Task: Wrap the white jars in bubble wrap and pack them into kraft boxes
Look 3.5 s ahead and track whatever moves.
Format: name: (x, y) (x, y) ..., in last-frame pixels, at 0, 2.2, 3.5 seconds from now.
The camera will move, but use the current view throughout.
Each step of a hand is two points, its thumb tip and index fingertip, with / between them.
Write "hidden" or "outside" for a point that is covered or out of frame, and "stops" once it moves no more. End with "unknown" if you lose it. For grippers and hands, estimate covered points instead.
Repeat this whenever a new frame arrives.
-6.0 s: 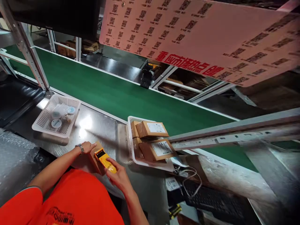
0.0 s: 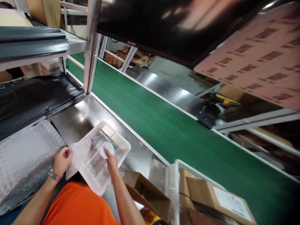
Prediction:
clear bubble wrap pouch: (78, 156) (96, 167) (97, 166)
left hand: (73, 152)/(72, 152) (92, 160)/(95, 159) (100, 156)/(100, 162)
right hand: (104, 149)/(104, 147) (95, 168)/(93, 168) (100, 159)/(97, 165)

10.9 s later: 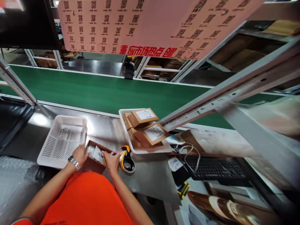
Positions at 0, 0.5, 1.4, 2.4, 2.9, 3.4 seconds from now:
left hand: (88, 151)/(85, 146) (88, 153)/(90, 149) (98, 158)/(91, 146) (97, 147)/(95, 147) (95, 144)/(97, 144) (96, 142)/(97, 143)
right hand: (104, 151)/(111, 152) (96, 158)/(95, 157) (101, 158)/(97, 152) (102, 163)/(101, 153) (119, 162)/(128, 156) (125, 161)/(126, 155)

